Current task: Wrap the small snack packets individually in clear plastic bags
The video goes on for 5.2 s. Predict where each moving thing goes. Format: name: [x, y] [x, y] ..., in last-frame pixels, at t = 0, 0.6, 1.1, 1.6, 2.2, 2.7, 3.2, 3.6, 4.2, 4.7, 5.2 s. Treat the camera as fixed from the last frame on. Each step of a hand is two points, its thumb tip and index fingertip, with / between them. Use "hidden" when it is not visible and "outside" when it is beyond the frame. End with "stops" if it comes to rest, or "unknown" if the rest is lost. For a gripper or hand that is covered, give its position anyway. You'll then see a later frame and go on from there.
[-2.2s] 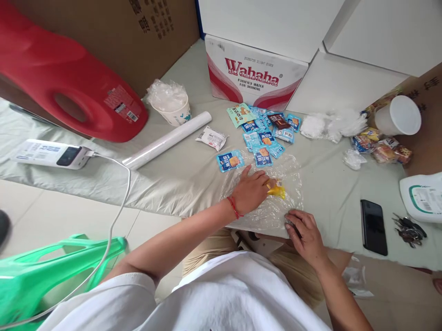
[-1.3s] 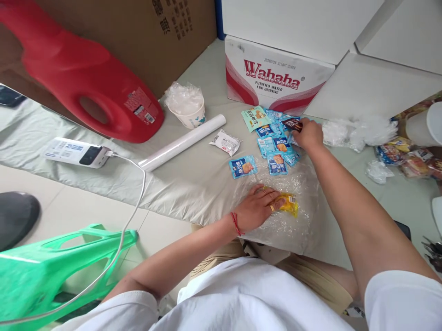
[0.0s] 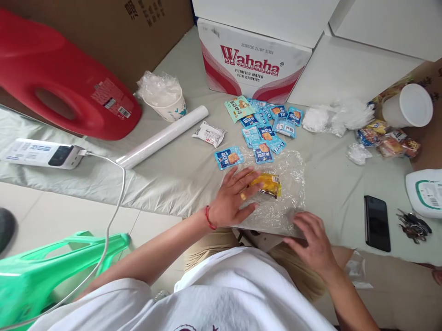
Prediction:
yellow snack packet: [266, 184] [264, 182] [264, 182] [264, 182] [267, 181] [259, 182] [260, 183] [259, 183] [268, 184] [265, 184] [254, 181]
clear plastic wrap sheet: [276, 193] [266, 192] [269, 176] [278, 175] [272, 179] [270, 181] [270, 183] [268, 183] [276, 186] [272, 185] [253, 179]
left hand: [256, 208]/[264, 187] [226, 214]/[229, 217] [232, 164]/[234, 159] [249, 179]/[260, 176] [264, 191]/[272, 184] [246, 185]/[256, 185] [249, 182]/[240, 173] [238, 184]/[230, 186] [262, 188]/[266, 181] [262, 190]/[269, 185] [246, 175]/[244, 177]
right hand: [290, 234]/[291, 217] [299, 218]/[294, 217] [296, 174]/[295, 175] [295, 152]/[291, 149] [273, 158]/[271, 159] [271, 193]/[266, 196] [269, 195]/[260, 195] [261, 200]/[249, 189] [298, 180]/[303, 173] [274, 171]/[280, 176] [260, 173]/[255, 172]

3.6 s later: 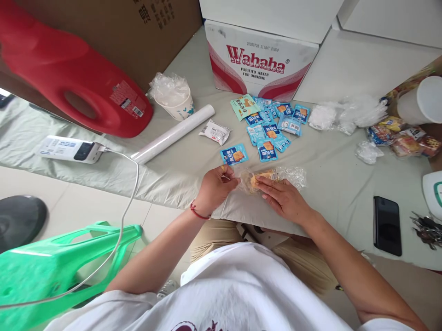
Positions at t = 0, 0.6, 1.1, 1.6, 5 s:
yellow snack packet: [262, 179] [272, 182] [269, 181] [257, 178] hidden
clear plastic wrap sheet: [271, 179] [279, 183] [275, 182] [257, 175] hidden
left hand: [242, 180]/[234, 181] [266, 185]/[270, 178] [266, 187]/[273, 183] [250, 172]/[248, 174] [213, 192]/[218, 187]
right hand: [265, 196]/[253, 186] [303, 178]/[308, 171] [278, 168]/[284, 173] [264, 170]/[260, 169] unknown

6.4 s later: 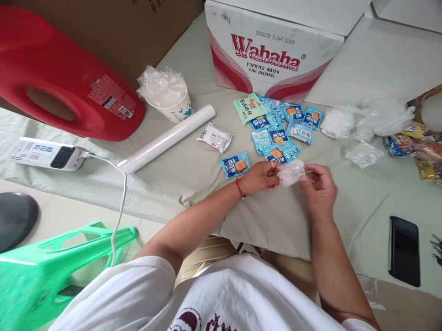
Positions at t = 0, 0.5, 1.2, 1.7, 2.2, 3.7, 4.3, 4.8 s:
small crumpled clear plastic bag: [291, 172] [287, 177] [291, 170] [294, 167] hidden [306, 162] stops
white paper bowl: [172, 99] [172, 99] [172, 99] [172, 99] [174, 93] [210, 170] [290, 177] [323, 208]
large wad of clear plastic: [163, 85] [163, 85] [163, 85] [163, 85] [174, 87] [211, 164] [299, 177] [330, 224]
left hand: [289, 182]/[279, 176] [288, 171]/[277, 179] [285, 170]/[275, 169] [279, 162]/[269, 164] [201, 108]/[180, 90] [200, 196]/[218, 191] [278, 215]/[299, 221] [320, 261]/[345, 262]
right hand: [306, 174]/[308, 171] [297, 177]/[297, 176] [301, 173]/[303, 174] [295, 177]/[312, 160] unknown

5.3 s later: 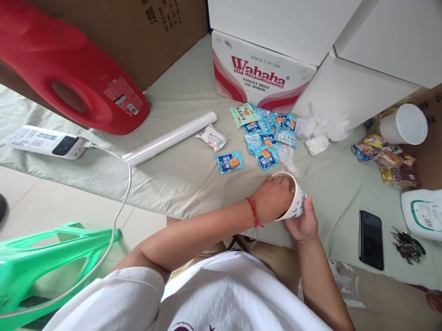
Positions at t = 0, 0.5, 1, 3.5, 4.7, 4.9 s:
white paper bowl: [289, 197] [329, 197] [357, 218] [408, 123] stops
large wad of clear plastic: [285, 190] [288, 157] [348, 109] [344, 103] stops
thin transparent plastic sheet: hidden hidden hidden hidden [290, 164] [305, 161]
left hand: [289, 202]/[289, 195] [295, 166]/[293, 161] [345, 90]/[326, 94] [295, 169]/[279, 173] [287, 154]/[277, 163] [282, 150]/[274, 160]
right hand: [310, 195]/[294, 182] [359, 199]/[339, 185] [389, 224]/[370, 203] unknown

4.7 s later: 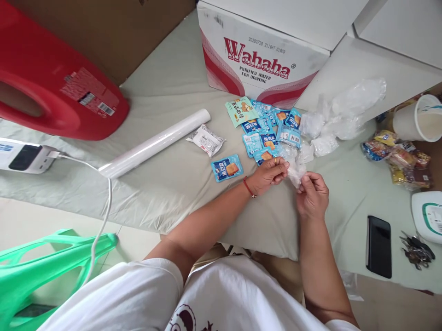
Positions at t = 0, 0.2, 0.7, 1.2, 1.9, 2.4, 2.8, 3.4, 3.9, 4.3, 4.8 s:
thin transparent plastic sheet: [297, 173] [313, 168] [303, 166] [301, 166] [298, 165] [296, 160] [293, 158] [323, 190] [280, 213] [244, 220] [262, 230]
left hand: [294, 164]/[282, 171] [289, 159]/[278, 167] [295, 170]/[281, 169] [295, 172]/[280, 172] [281, 151]/[271, 151] [285, 156]/[277, 159] [279, 157]/[273, 158] [292, 166]/[280, 168] [239, 196]/[232, 202] [200, 214]/[194, 215] [229, 221]/[228, 216]
right hand: [305, 176]/[305, 176] [319, 177]/[320, 177] [310, 179]/[314, 177] [312, 174]/[314, 179] [314, 178]/[316, 178] [307, 179]/[311, 179] [339, 177]/[323, 170] [350, 217]/[355, 218] [328, 236]/[330, 232] [294, 237]/[293, 235] [290, 215]/[287, 206]

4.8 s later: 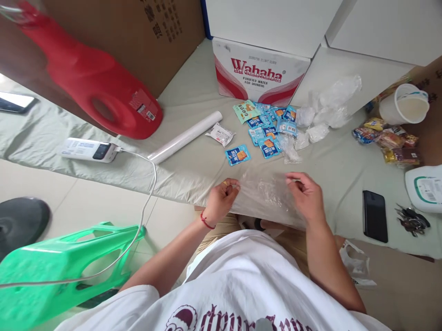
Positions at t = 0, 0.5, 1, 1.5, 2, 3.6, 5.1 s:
thin transparent plastic sheet: [267, 194] [268, 204] [267, 201] [269, 201] [269, 189] [266, 178] [290, 190]
left hand: [241, 187]/[239, 187] [243, 187]/[243, 193] [258, 183]/[252, 187] [255, 190]/[250, 187] [248, 169]/[239, 166] [241, 154]/[239, 153] [285, 192]/[277, 180]
right hand: [287, 180]/[286, 176] [256, 196]/[250, 191] [256, 196]/[247, 194] [254, 209]/[255, 192] [265, 206]/[259, 204] [279, 190]/[270, 174] [269, 214]/[264, 206]

